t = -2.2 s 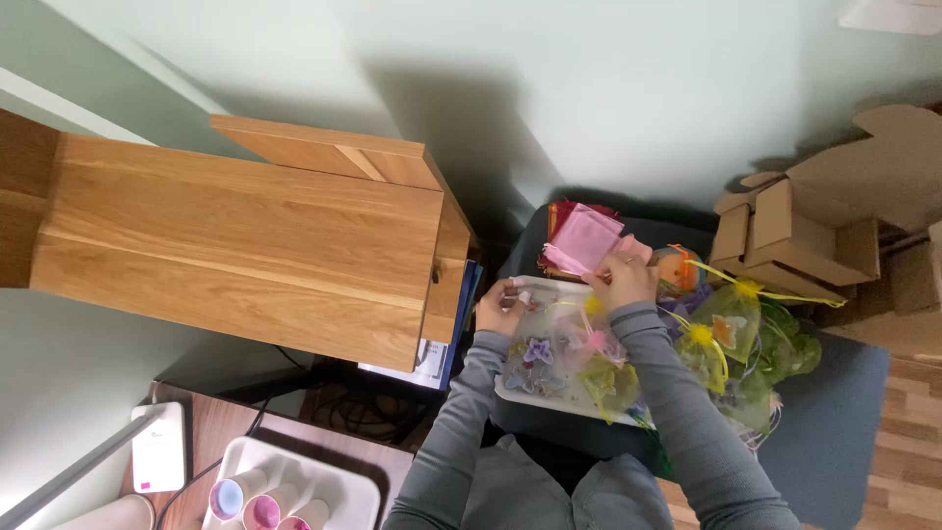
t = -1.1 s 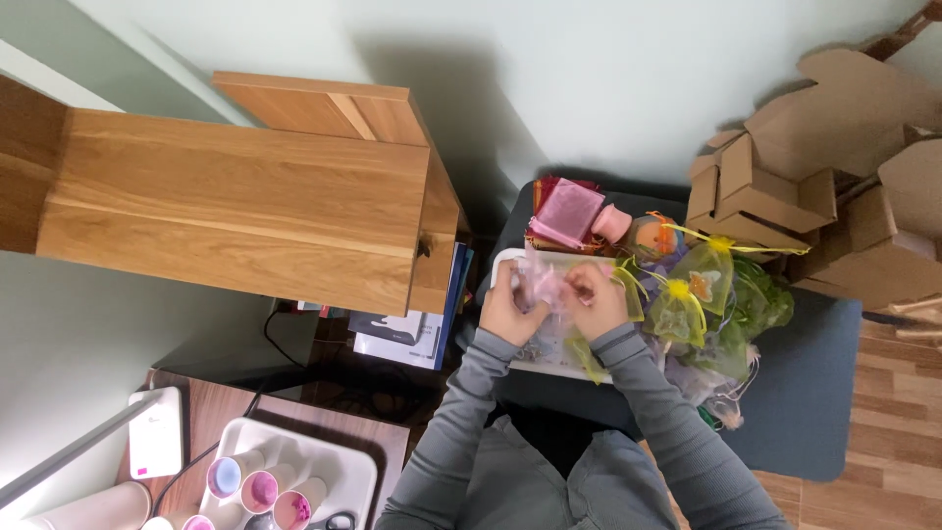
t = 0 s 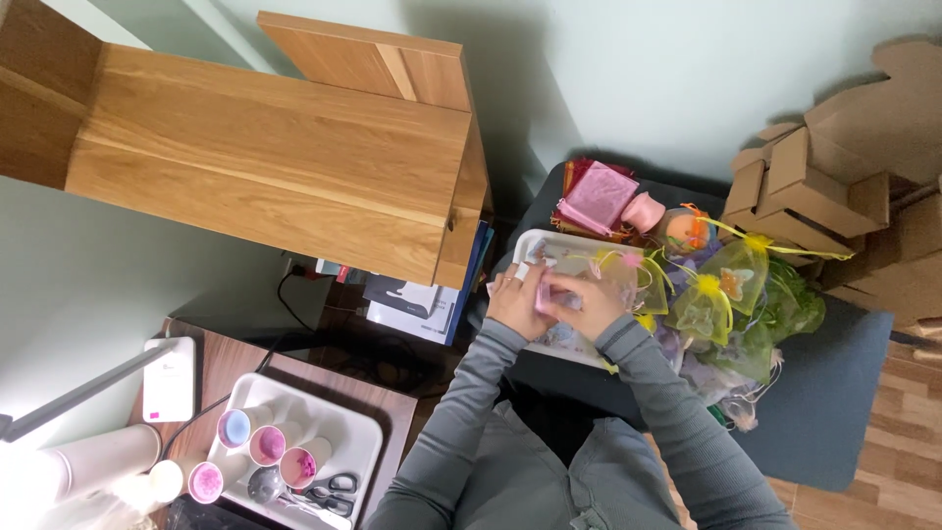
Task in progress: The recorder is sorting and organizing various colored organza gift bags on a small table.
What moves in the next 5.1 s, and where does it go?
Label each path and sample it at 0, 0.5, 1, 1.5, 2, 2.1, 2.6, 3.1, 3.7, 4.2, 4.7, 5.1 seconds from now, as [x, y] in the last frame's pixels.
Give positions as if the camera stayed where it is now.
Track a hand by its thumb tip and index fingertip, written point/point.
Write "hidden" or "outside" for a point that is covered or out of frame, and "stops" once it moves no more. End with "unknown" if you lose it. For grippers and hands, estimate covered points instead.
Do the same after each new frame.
pink organza bag: [543, 296] [523, 277] [528, 281] [561, 286] [563, 292] [564, 291] [584, 285] [587, 280] [596, 282] [618, 289] [638, 289] [637, 287]
purple butterfly ornament: hidden [549, 301] [566, 290] [571, 290] [562, 295] [563, 294] [584, 294] [580, 293] hidden hidden [639, 302] [637, 300]
left hand: [558, 315]/[546, 263] [534, 289]/[513, 251] [538, 298]/[521, 252] [568, 308]/[556, 255] [579, 298]/[560, 253] [582, 298]/[562, 252] [579, 284]/[571, 245] [574, 268]/[567, 244] [557, 254]/[556, 245] [569, 254]/[561, 232] [597, 258]/[591, 242] [598, 265]/[598, 239]
right hand: [549, 308]/[545, 281] [558, 319]/[553, 288] [570, 309]/[575, 279] [578, 312]/[575, 278] [571, 310]/[568, 290] [570, 309]/[568, 291] [610, 277]/[604, 272] [622, 279]/[624, 259] [646, 274]/[638, 266] [713, 288]/[711, 278] [729, 271]/[725, 264] [664, 283]/[665, 271]

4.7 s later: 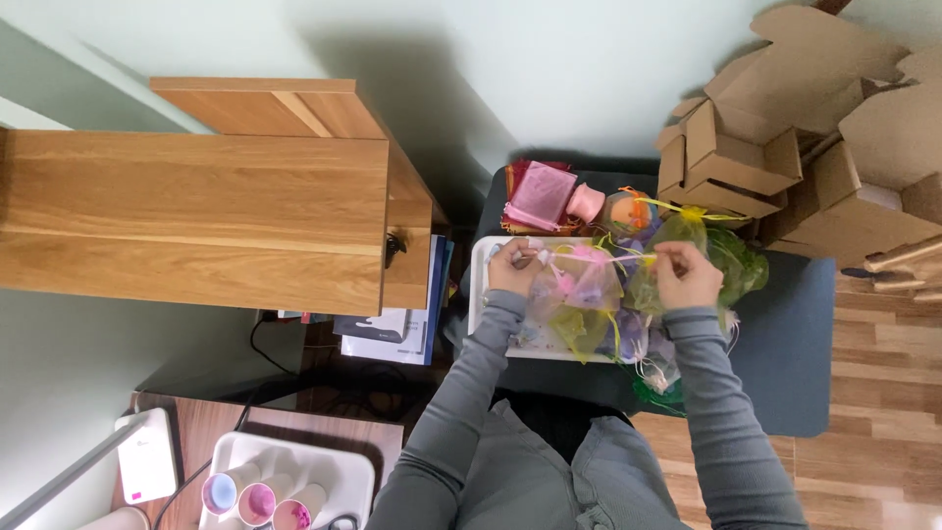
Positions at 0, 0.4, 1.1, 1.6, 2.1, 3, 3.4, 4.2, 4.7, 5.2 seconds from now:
pink organza bag: [589, 281] [585, 281] [578, 278] [563, 285] [563, 285] [563, 285] [563, 285] hidden hidden hidden
pink organza bag: [540, 194] [540, 194] [540, 194] [533, 190] [532, 187] [549, 220] [549, 213] [514, 261] [501, 275] [469, 274]
pink organza bag: hidden hidden hidden hidden hidden [554, 203] [545, 193] [539, 222] stops
left hand: [543, 259]/[534, 244] [544, 266]/[541, 241] [528, 265]/[520, 244] [499, 242]/[492, 227] [495, 233]/[489, 221] [528, 237]/[523, 239] [531, 233]/[522, 234] [507, 276]/[506, 282] [508, 294]/[477, 245] [479, 288]/[445, 253]
right hand: [663, 253]/[659, 247] [601, 276]/[599, 265] [587, 278]/[585, 266] [534, 223]/[542, 214] [540, 204]/[543, 205] [556, 231]/[562, 228] [571, 212]/[578, 212] [526, 271]/[508, 251] [498, 295]/[488, 256] [504, 260]/[503, 246]

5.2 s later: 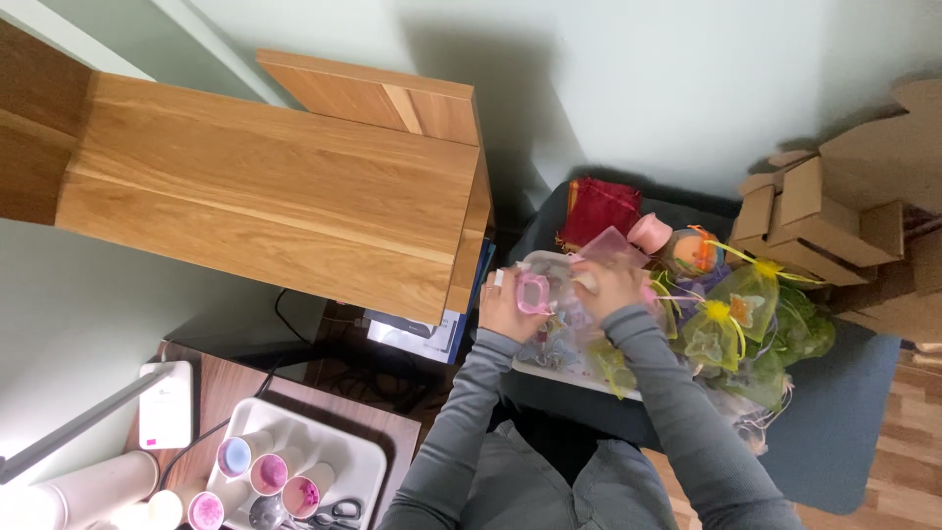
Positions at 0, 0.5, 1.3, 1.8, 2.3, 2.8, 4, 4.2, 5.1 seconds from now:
pink organza bag: [533, 293] [529, 285] [573, 287] [601, 310] [612, 310] [632, 335] [636, 319] [640, 316] [659, 306]
blue and orange butterfly ornament: hidden hidden [599, 293] [608, 314] hidden hidden [650, 338] [651, 335] [655, 316]
left hand: [548, 312]/[519, 270] [544, 301]/[515, 264] [582, 309]/[561, 259] [610, 329]/[594, 274] [631, 332]/[602, 275] [620, 305]/[618, 297] [618, 306]/[610, 287] [614, 309]/[604, 282] [625, 322]/[630, 313]
right hand: [575, 286]/[575, 271] [549, 297]/[557, 271] [600, 308]/[604, 276] [608, 331]/[609, 310] [623, 324]/[620, 316] [658, 309]/[658, 307] [671, 307]/[665, 298] [685, 304]/[681, 298] [712, 298]/[705, 295]

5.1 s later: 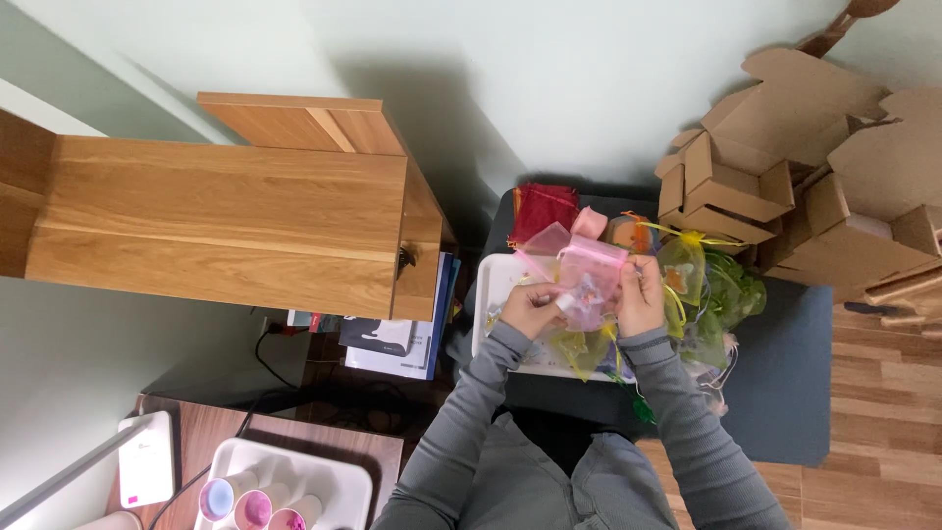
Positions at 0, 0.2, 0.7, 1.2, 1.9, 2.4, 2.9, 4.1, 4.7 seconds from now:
pink organza bag: [589, 281] [588, 282] [585, 291] [574, 293] [567, 300] [523, 280] [505, 283] [506, 270] [506, 270]
pink organza bag: [545, 246] [545, 246] [545, 246] [545, 246] [545, 246] [545, 246] [545, 246] [542, 250] [546, 284]
blue and orange butterfly ornament: [587, 291] [583, 297] [590, 308] [587, 310] [583, 311] hidden hidden hidden [505, 275]
left hand: [564, 302]/[568, 294] [558, 292]/[564, 290] [546, 287]/[547, 265] [519, 262]/[520, 264] [544, 276]/[544, 278] [479, 252]/[483, 257] [471, 255]/[473, 260] [506, 278]/[497, 269] [547, 296]/[544, 289]
right hand: [629, 266]/[624, 264] [634, 265]/[630, 265] [628, 269]/[625, 274] [633, 270]/[625, 272] [588, 283]/[591, 267] [530, 288]/[538, 268] [518, 278]/[517, 273] [551, 256]/[555, 257] [563, 290]/[561, 282]

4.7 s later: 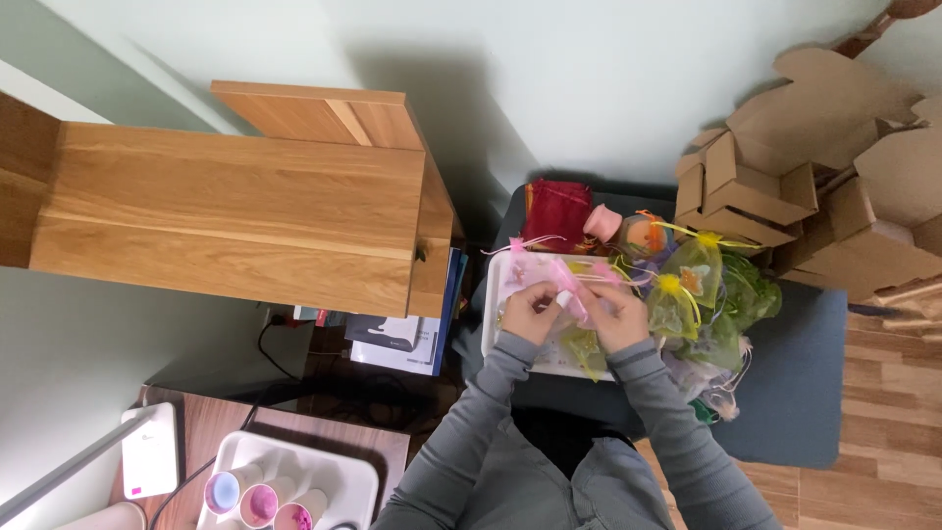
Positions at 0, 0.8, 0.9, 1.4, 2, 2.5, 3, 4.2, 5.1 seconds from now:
pink organza bag: [564, 287] [564, 306] [563, 308] [550, 301] [560, 310] [541, 323] [492, 311] [530, 304] [543, 305]
pale blue butterfly ornament: hidden hidden hidden hidden hidden hidden [525, 330] [546, 306] [546, 307]
left hand: [565, 300]/[562, 292] [561, 320]/[555, 316] [557, 318]/[552, 315] [561, 314]/[549, 313] [565, 324]/[555, 309] [552, 351]/[541, 294] [507, 328]/[476, 286] [545, 326]/[517, 272] [561, 316]/[527, 269]
right hand: [583, 294]/[580, 286] [579, 312]/[577, 310] [578, 312]/[576, 311] [570, 318]/[568, 306] [563, 336]/[561, 312] [546, 335]/[538, 316] [533, 334]/[520, 315] [548, 323]/[548, 294] [555, 318]/[556, 310]

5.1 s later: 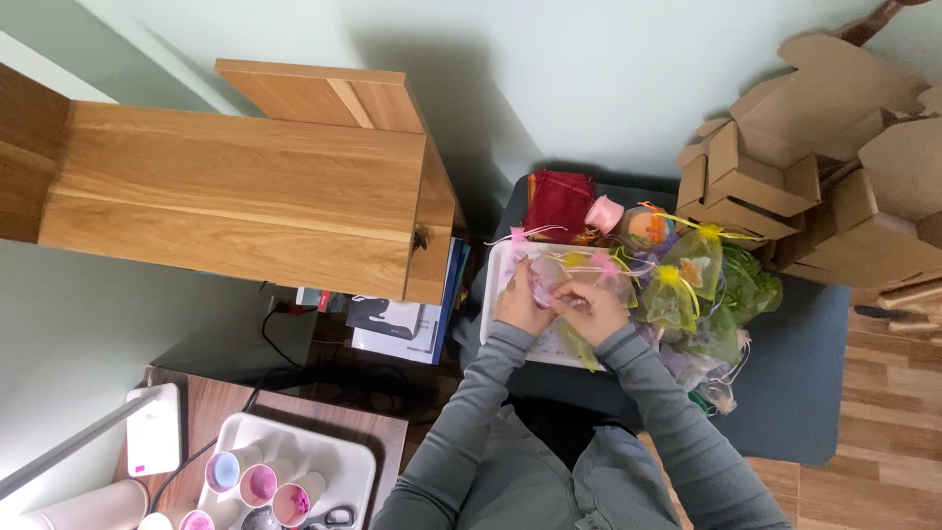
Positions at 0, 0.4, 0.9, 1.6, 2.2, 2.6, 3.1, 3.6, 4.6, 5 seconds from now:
pink organza bag: [543, 291] [563, 293] [558, 291] [557, 289] [562, 288] [564, 288] [559, 293] [569, 291] [577, 295] [545, 286]
pale blue butterfly ornament: [546, 293] hidden hidden hidden hidden hidden hidden [589, 298] [593, 303] hidden
left hand: [561, 303]/[528, 255] [551, 301]/[539, 267] [552, 283]/[530, 263] [554, 292]/[534, 264] [560, 301]/[533, 257] [554, 290]/[544, 270] [551, 288]/[538, 272] [535, 276]/[536, 271] [540, 271]/[540, 268] [518, 248]/[521, 242]
right hand: [554, 304]/[556, 296] [580, 284]/[584, 283] [554, 315]/[577, 271] [569, 292]/[582, 269] [582, 283]/[583, 267] [584, 287]/[589, 266] [585, 278]/[579, 271] [600, 272]/[593, 261] [604, 278]/[602, 250] [547, 289]/[565, 290]

